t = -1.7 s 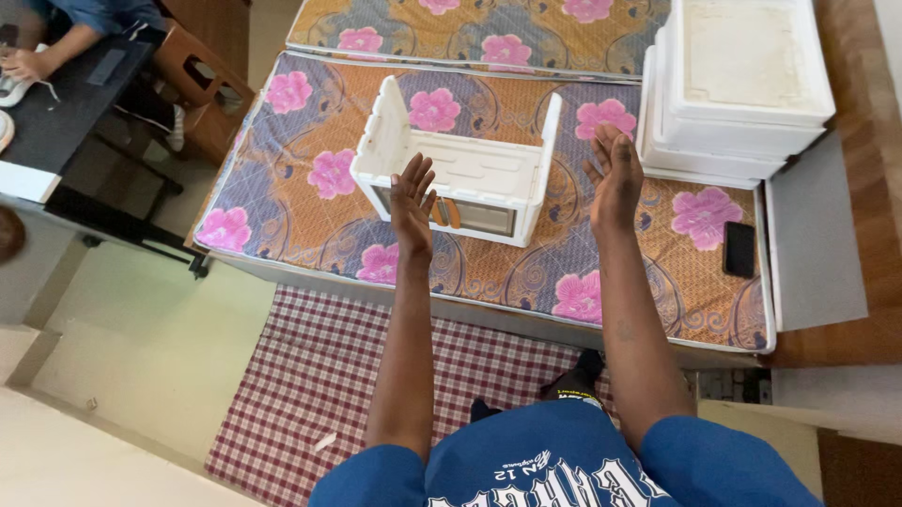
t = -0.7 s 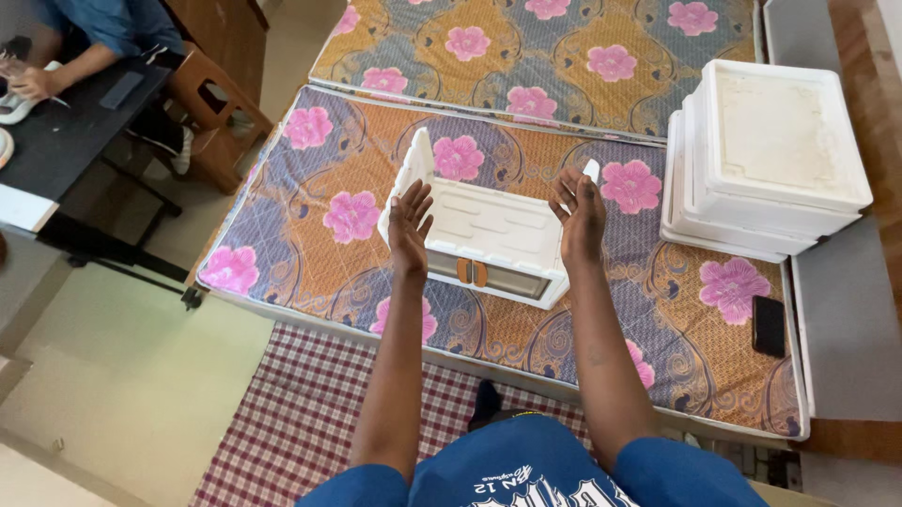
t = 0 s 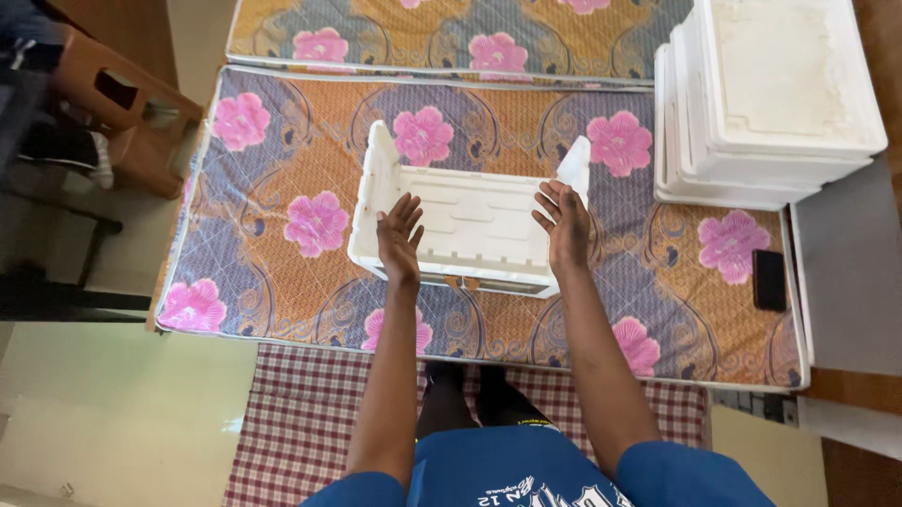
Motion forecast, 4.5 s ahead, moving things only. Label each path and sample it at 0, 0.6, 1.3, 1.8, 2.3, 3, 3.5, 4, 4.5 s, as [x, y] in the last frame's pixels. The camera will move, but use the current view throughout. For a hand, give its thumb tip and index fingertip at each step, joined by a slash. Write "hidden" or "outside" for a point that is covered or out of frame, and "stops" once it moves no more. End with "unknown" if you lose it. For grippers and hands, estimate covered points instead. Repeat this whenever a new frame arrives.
white folding storage box with orange handles: [471, 218] [471, 218] [471, 218] [471, 218] [473, 240] [476, 234] [480, 228] [481, 221] [481, 220]
left hand: [379, 215]/[406, 193] [376, 202]/[405, 194] [406, 189]/[431, 190] [406, 225]/[429, 231] [409, 234]/[424, 261] [427, 233]/[430, 252] [443, 206]/[443, 207] [444, 155]/[438, 157] [444, 136]/[436, 143]
right hand: [570, 190]/[553, 184] [542, 208]/[534, 205] [541, 204]/[531, 211] [518, 242]/[506, 258] [511, 257]/[508, 274] [509, 250]/[509, 263] [517, 206]/[518, 211] [524, 157]/[525, 167] [525, 151]/[522, 153]

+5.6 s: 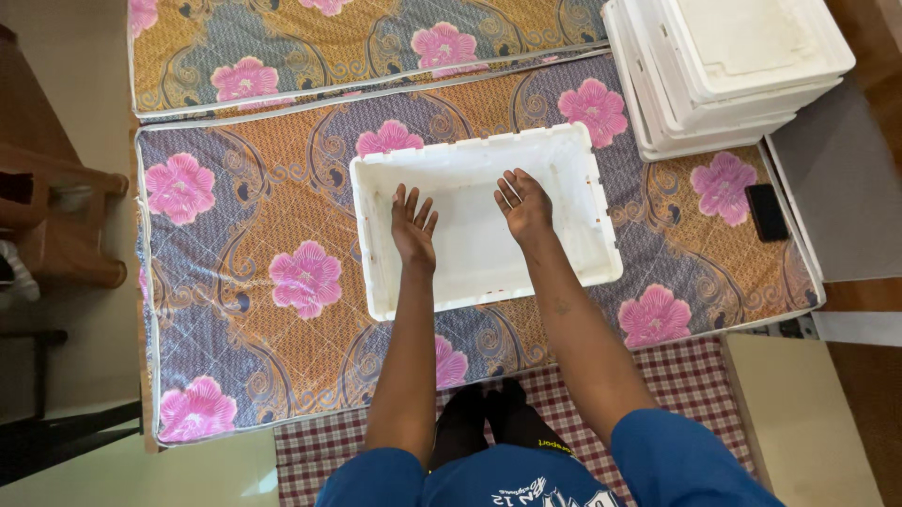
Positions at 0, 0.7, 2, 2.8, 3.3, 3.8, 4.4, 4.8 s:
left hand: [396, 199]/[402, 185] [395, 287]/[417, 258] [398, 373]/[404, 332] [413, 335]/[385, 312] [411, 332]/[380, 302] [408, 341]/[381, 305] stops
right hand: [522, 175]/[517, 171] [560, 237]/[537, 234] [532, 333]/[540, 313] [501, 332]/[506, 289] [502, 331]/[510, 287] [506, 316]/[509, 270] [493, 310]/[507, 264] [490, 311]/[507, 263]

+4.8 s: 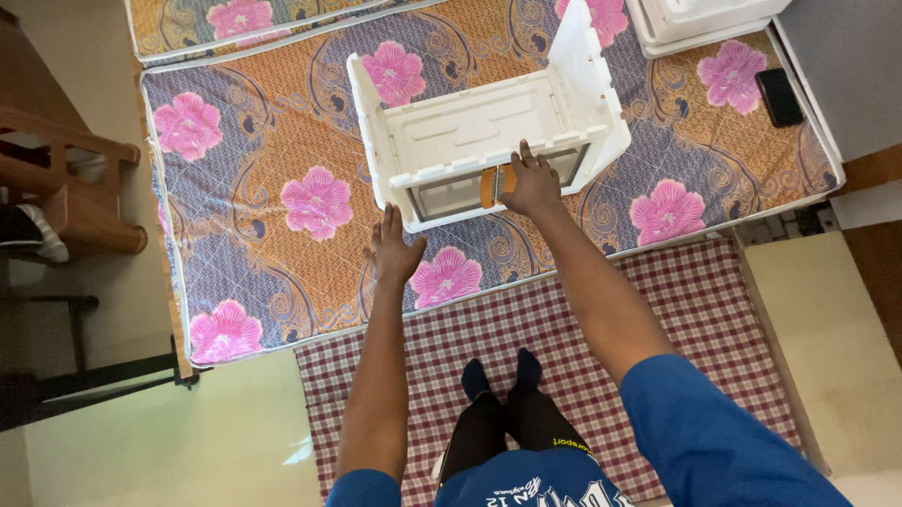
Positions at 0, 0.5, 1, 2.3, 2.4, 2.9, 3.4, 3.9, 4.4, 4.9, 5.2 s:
left hand: [426, 242]/[394, 206] [423, 246]/[395, 209] [410, 228]/[395, 208] [387, 218]/[380, 212] [387, 218]/[380, 212] [384, 220]/[378, 215] [384, 220]/[378, 214] [393, 219]/[384, 215] [390, 222]/[382, 217] [391, 223]/[383, 219] [398, 222]/[390, 217]
right hand: [503, 200]/[516, 151] [507, 198]/[518, 151] [508, 180]/[515, 135] [491, 159]/[493, 118] [492, 160]/[493, 119] [488, 156]/[491, 117] [498, 176]/[500, 146] [525, 208]/[530, 192] [564, 188]/[582, 174] [621, 166]/[628, 160] [631, 150]/[644, 148]

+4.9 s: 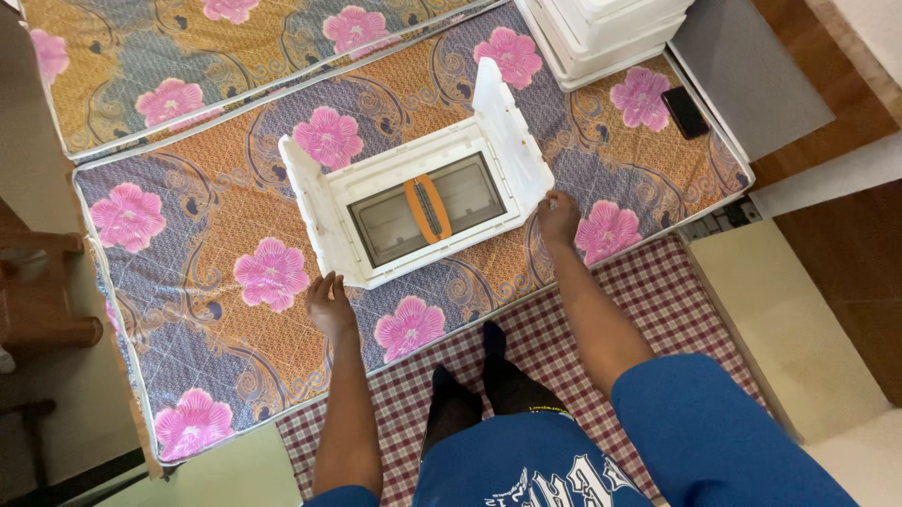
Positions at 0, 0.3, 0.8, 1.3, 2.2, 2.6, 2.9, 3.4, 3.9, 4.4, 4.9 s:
left hand: [339, 278]/[331, 275] [345, 277]/[337, 273] [363, 241]/[346, 233] [389, 241]/[376, 234] [402, 235]/[388, 224] [399, 250]/[391, 239] [396, 256]/[388, 246] [394, 259]/[387, 250] [389, 263]/[387, 252] [362, 288]/[362, 271] [338, 297]/[339, 281]
right hand: [544, 199]/[550, 193] [551, 183]/[563, 180] [549, 185]/[551, 183] [529, 202]/[525, 193] [491, 218]/[499, 202] [472, 231]/[482, 214] [463, 236]/[474, 219] [459, 241]/[469, 224] [457, 254]/[466, 238] [430, 251]/[438, 242] [382, 263]/[388, 250]

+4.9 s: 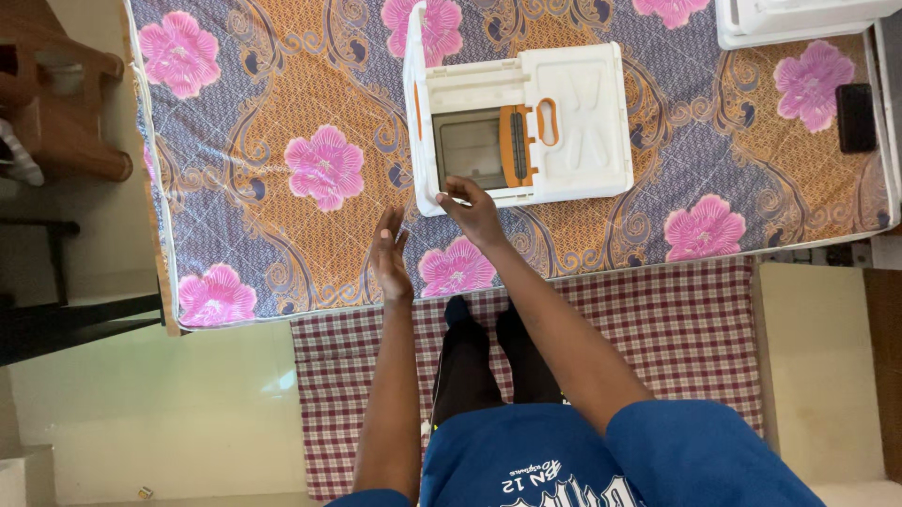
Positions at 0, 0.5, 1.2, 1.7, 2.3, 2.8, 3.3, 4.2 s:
white folding storage box with orange handles: [516, 130] [513, 125] [509, 128] [507, 121] [502, 123] [498, 121] [498, 129] [500, 137]
left hand: [385, 232]/[387, 208] [398, 223]/[400, 202] [419, 210]/[421, 192] [426, 203]/[426, 190] [421, 199]/[420, 188] [406, 197]/[399, 191] [416, 193]/[392, 187] [410, 203]/[401, 204]
right hand: [440, 199]/[448, 183] [467, 195]/[471, 187] [501, 199]/[502, 197] [506, 195]/[504, 192] [503, 199]/[506, 194] [580, 169]/[605, 150] [578, 169]/[603, 161] [593, 177]/[600, 171]

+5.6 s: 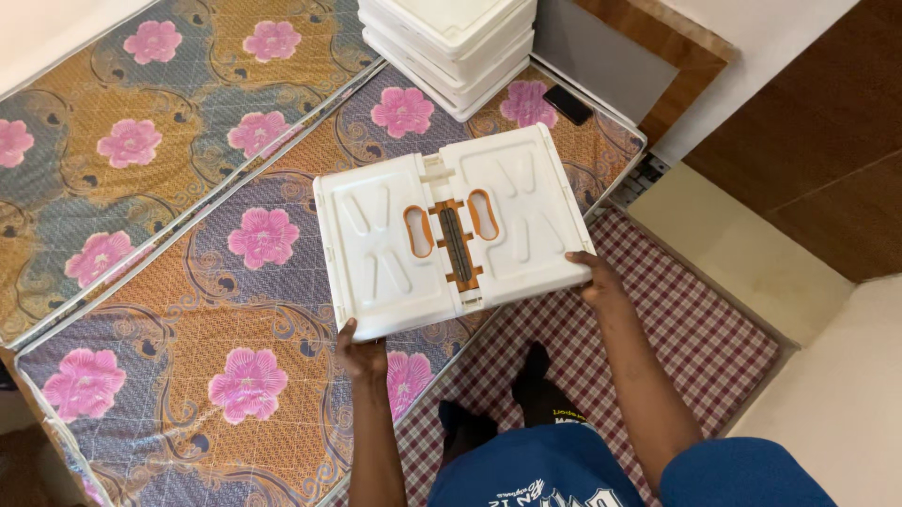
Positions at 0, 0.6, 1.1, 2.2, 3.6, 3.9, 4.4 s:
white folding storage box with orange handles: [452, 230] [520, 148] [537, 120] [529, 47] outside outside outside
left hand: [352, 323]/[352, 306] [423, 233]/[417, 220] [443, 187]/[434, 179] [416, 91]/[411, 102] [480, 23]/[454, 36] [474, 19]/[452, 34] [459, 26]/[447, 41]
right hand: [570, 256]/[568, 246] [645, 170]/[633, 172] [649, 149]/[639, 144] [638, 100]/[630, 103] [555, 23]/[555, 28] [547, 21]/[546, 25] [533, 21]/[537, 23]

